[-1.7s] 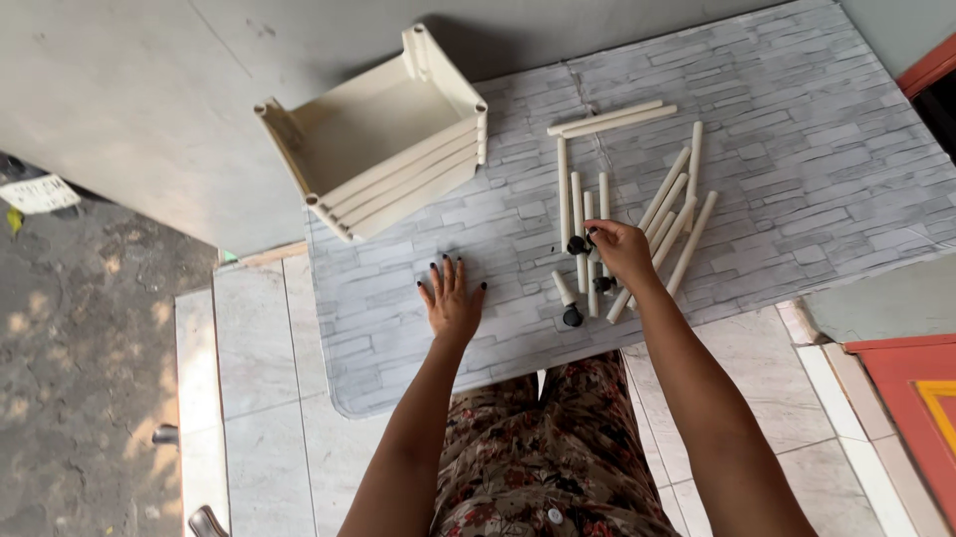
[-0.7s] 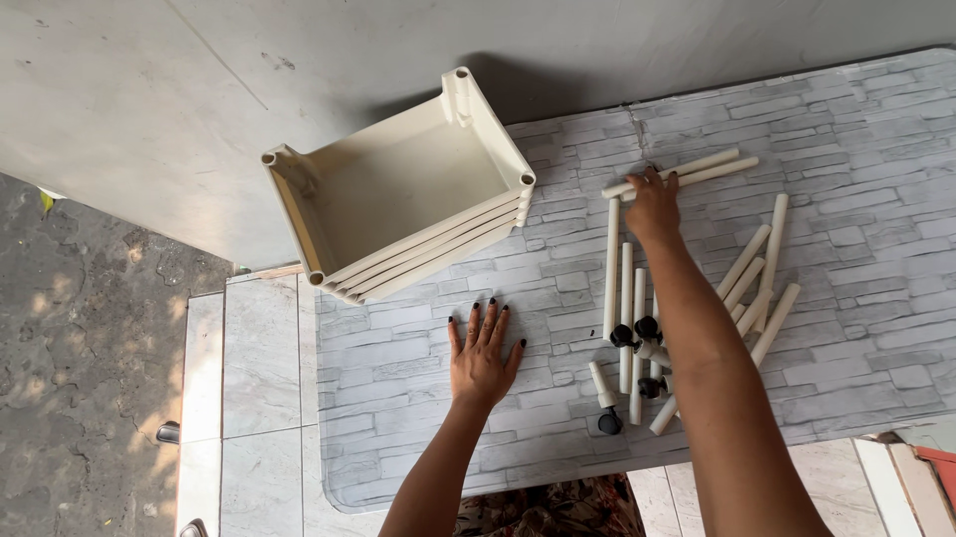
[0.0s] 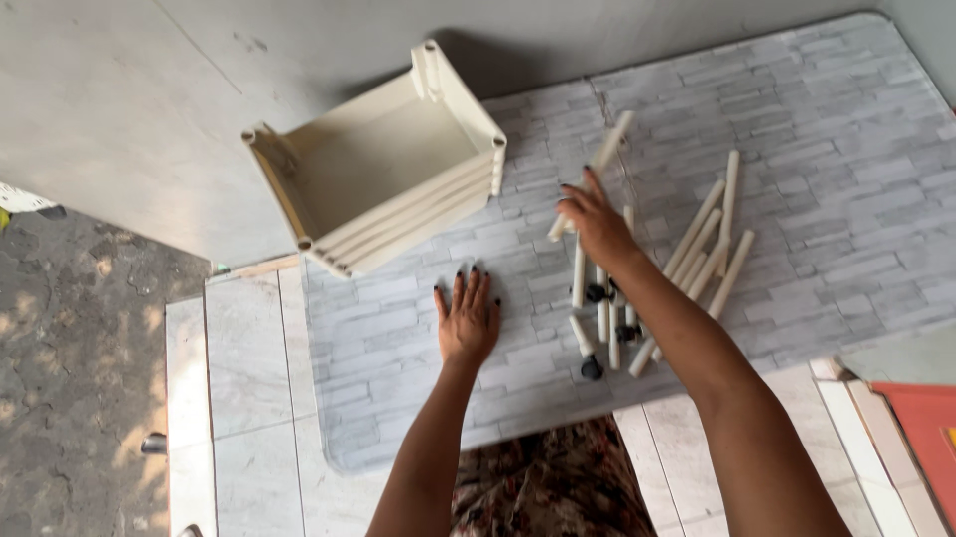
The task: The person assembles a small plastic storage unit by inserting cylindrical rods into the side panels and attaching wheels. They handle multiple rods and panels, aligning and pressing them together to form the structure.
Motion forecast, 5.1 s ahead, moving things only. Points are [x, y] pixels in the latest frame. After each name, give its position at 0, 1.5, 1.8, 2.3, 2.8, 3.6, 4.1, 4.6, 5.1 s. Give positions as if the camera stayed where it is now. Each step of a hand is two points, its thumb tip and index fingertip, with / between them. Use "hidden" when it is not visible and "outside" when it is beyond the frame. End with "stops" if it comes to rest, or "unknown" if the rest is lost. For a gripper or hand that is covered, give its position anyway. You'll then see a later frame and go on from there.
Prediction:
cream plastic rod: [590, 175] [512, 369] [488, 385] outside outside outside [482, 409] [424, 410] [441, 450]
cream plastic rod: [597, 173] [566, 310] stops
left hand: [493, 304]/[484, 275] [467, 378]/[469, 354] [467, 373]/[465, 348] [457, 369]/[435, 325] [450, 375]/[445, 345] [459, 350]/[445, 313] [466, 368]/[460, 339] [465, 377]/[472, 354] [462, 376]/[471, 354]
right hand: [575, 214]/[562, 209] [531, 342]/[550, 317] [542, 360]/[536, 334] [539, 408]/[532, 382] [540, 410]/[533, 384] [545, 399]/[531, 380] [529, 350]/[534, 314] [500, 345]/[500, 308] [552, 343]/[566, 321]

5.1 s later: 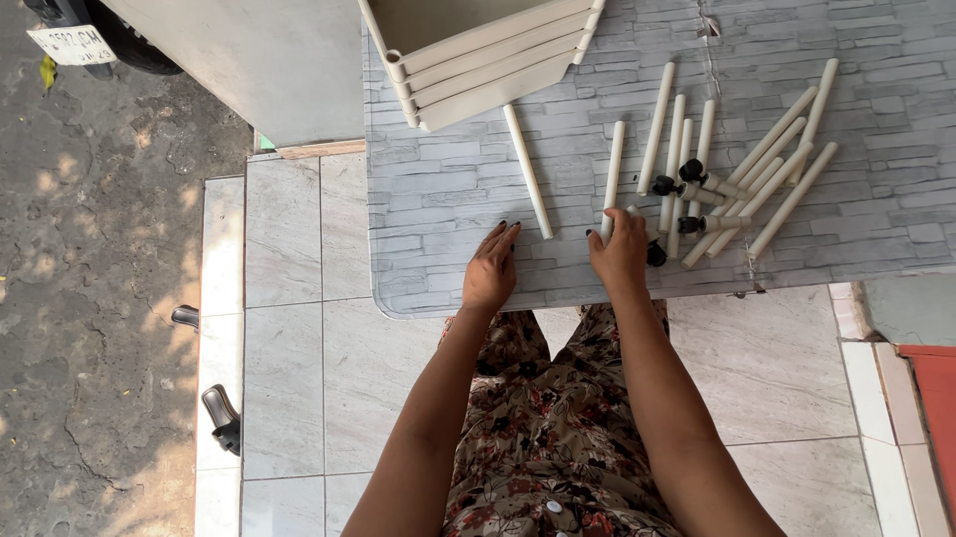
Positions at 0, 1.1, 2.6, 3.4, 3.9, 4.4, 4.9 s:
cream plastic rod: [527, 170] [527, 170] [527, 170] [603, 144] [580, 146] stops
cream plastic rod: [612, 185] [539, 225] [549, 208] [578, 149] [565, 152] stops
left hand: [507, 247]/[518, 226] [507, 203]/[488, 168] [500, 194]/[468, 167] [526, 249]/[514, 217] stops
right hand: [592, 232]/[610, 210] [580, 272]/[574, 249] [581, 263]/[586, 249] [590, 203]/[610, 184] [578, 204]/[587, 183] [616, 180]/[630, 162] [633, 181]/[655, 157]

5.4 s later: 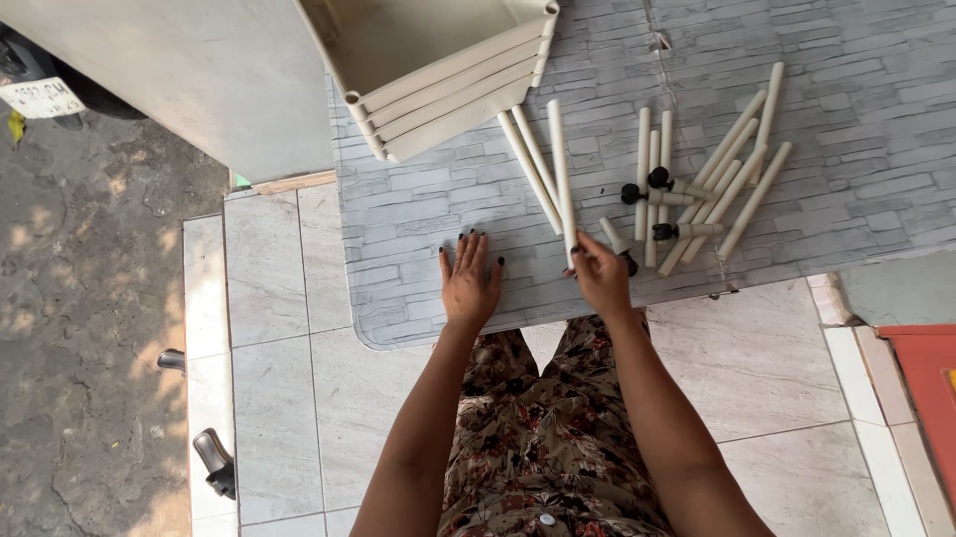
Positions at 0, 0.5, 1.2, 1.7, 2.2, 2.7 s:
cream plastic rod: [563, 182] [571, 230] [695, 230] [725, 235] [677, 239] [589, 188]
left hand: [497, 261]/[482, 233] [542, 202]/[519, 167] [642, 163]/[646, 138] [651, 169]/[661, 139] [624, 171]/[633, 150] [536, 210]/[521, 181]
right hand: [575, 252]/[574, 234] [606, 302]/[602, 273] [735, 303]/[758, 281] [784, 313]/[804, 293] [711, 302]/[719, 283] [616, 241]/[622, 228]

